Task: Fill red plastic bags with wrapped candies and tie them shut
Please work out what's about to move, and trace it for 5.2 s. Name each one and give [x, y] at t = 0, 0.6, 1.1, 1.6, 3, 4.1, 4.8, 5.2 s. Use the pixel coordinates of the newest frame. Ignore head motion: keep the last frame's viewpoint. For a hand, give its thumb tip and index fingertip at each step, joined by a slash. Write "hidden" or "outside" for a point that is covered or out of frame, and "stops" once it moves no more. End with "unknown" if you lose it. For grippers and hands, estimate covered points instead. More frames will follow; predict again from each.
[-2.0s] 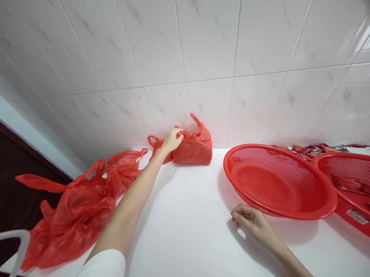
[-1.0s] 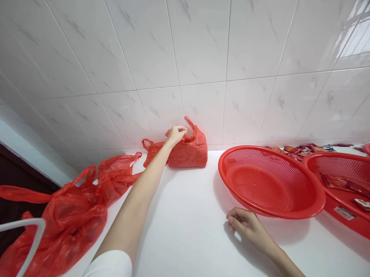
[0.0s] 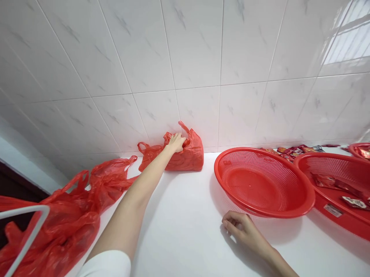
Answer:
red plastic bag: hidden [175, 127] [198, 181] [196, 206] [190, 203] [184, 211] [187, 214] [189, 208]
left hand: [182, 151]/[185, 142] [166, 120]/[169, 121] [197, 169]/[193, 172] [186, 195]/[187, 192] [169, 194]/[175, 186] [157, 236]/[169, 228] [173, 216]/[180, 220] [155, 204]/[162, 201]
right hand: [223, 220]/[225, 230] [223, 222]/[224, 232] [202, 224]/[210, 192] [206, 204]/[206, 199] [206, 213]/[198, 183] [197, 218]/[196, 219] [208, 221]/[205, 224] [213, 222]/[210, 225]

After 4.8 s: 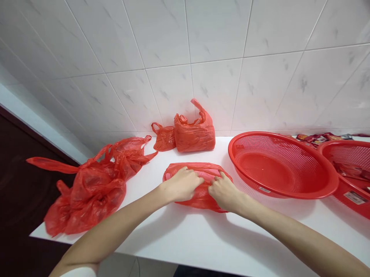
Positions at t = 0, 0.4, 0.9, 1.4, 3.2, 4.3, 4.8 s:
red plastic colander: [350, 175] [350, 175] [350, 175] [350, 175] [350, 175] outside [365, 178]
bunch of wrapped candies: [353, 172] [353, 172] [353, 172] [353, 172] [353, 172] [366, 168] [340, 174]
left hand: [188, 186]/[194, 191] [171, 176]/[177, 174] [189, 183]/[192, 187] [183, 196]/[182, 194] unknown
right hand: [220, 194]/[216, 197] [225, 195]/[221, 198] [219, 193]/[214, 197] [230, 192]/[224, 194] [230, 197]/[227, 202] unknown

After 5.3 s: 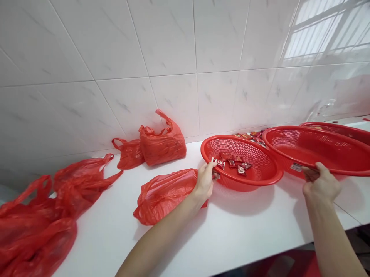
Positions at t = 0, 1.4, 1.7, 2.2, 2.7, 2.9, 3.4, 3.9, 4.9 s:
red plastic bag: [169, 196] [178, 199] [188, 197] [197, 195] [192, 191] [191, 192] [189, 190] [193, 190] [194, 190]
large red plastic colander: [321, 153] [278, 155] stops
red plastic colander: [241, 162] [220, 157] [217, 145] [198, 132] [202, 123] [202, 123] [201, 127] [205, 119] hidden
bunch of wrapped candies: [233, 163] [214, 159] [211, 145] [191, 162] [185, 159] [186, 161] [186, 162] [189, 158] [186, 185]
red bride-and-groom candy packet: [227, 156] [215, 152] [214, 136] [191, 152] [189, 146] [189, 147] [189, 148] [189, 144] [179, 191]
red candy with white ends: [219, 163] [205, 156] [202, 143] [185, 168] [184, 163] [183, 168] [183, 170] [185, 191] hidden
left hand: [218, 163]/[214, 167] [152, 207]/[159, 193] [160, 201]/[176, 183] [172, 183]/[180, 175] [170, 180]/[169, 167] [173, 182]/[173, 166] [172, 186]/[173, 166] [171, 188]/[175, 169] [170, 188]/[173, 168]
right hand: [313, 160]/[318, 168] [228, 169]/[226, 175] [224, 169]/[226, 170] [213, 167]/[212, 168] [210, 165]/[210, 165] [208, 168]/[209, 169] [207, 169]/[208, 167] [208, 169]/[215, 174] unknown

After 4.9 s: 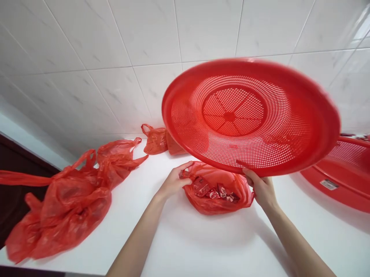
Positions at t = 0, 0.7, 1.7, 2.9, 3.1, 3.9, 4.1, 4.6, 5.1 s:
red plastic bag: [217, 189] [217, 189] [215, 185] [220, 181] stops
red bride-and-groom candy packet: [201, 186] [201, 186] hidden [212, 180] [215, 181] [213, 178] [212, 182] [213, 183] [213, 185]
left hand: [192, 182]/[195, 161] [194, 174]/[195, 167] [202, 184]/[212, 184] [210, 179]/[213, 172] [212, 180]/[209, 170] [207, 176]/[207, 171] [207, 175]/[209, 173] [208, 175]/[211, 179] [209, 177]/[210, 179]

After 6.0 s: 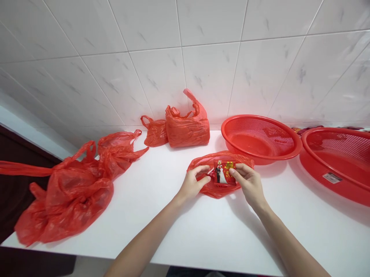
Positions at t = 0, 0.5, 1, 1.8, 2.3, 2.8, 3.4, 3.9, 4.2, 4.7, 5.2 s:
red bride-and-groom candy packet: [225, 172] [223, 179] [219, 185] [218, 189] [218, 191] [217, 189] [230, 167] [224, 175] [228, 173] [235, 169] [235, 169]
left hand: [213, 179]/[211, 167] [221, 183]/[223, 177] [216, 176]/[215, 177] [216, 174]/[210, 185] [218, 177]/[211, 187] [215, 175]/[213, 184] [209, 186]/[205, 198] [208, 185]/[211, 176] [209, 185]/[215, 172] [214, 178]/[212, 168] [210, 175]/[208, 165]
right hand: [233, 166]/[234, 167] [226, 172]/[225, 173] [224, 175]/[222, 178] [220, 178]/[218, 180] [219, 179]/[218, 183] [218, 181]/[213, 178] [235, 165]/[231, 165] [221, 180]/[223, 161] [216, 189]/[213, 173] [224, 183]/[219, 169] [216, 182]/[215, 168]

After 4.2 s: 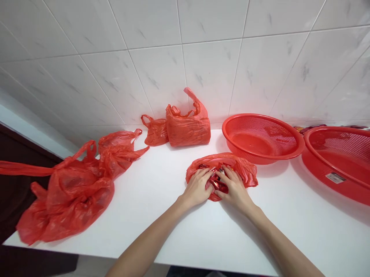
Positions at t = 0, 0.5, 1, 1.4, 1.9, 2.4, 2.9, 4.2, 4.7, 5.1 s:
red bride-and-groom candy packet: [229, 172] [236, 169] [236, 169] [236, 169] [236, 169] [236, 169] [236, 169] hidden [216, 173] [215, 171]
red candy with white ends: hidden hidden [213, 177] [221, 173] [216, 176] [215, 176] [213, 175] hidden hidden hidden
left hand: [210, 184]/[216, 172] [215, 177]/[213, 167] [211, 174]/[209, 165] [222, 182]/[219, 171] [218, 175]/[217, 174] [218, 174]/[216, 180] [217, 173]/[214, 185] [213, 184]/[216, 182] [216, 198]/[210, 207] [211, 186]/[217, 177]
right hand: [217, 189]/[214, 172] [225, 182]/[220, 169] [217, 182]/[216, 167] [220, 176]/[225, 163] [221, 176]/[221, 176] [220, 176]/[221, 178] [221, 173]/[222, 183] [229, 183]/[230, 177] [225, 182]/[216, 172] [225, 188]/[223, 180]

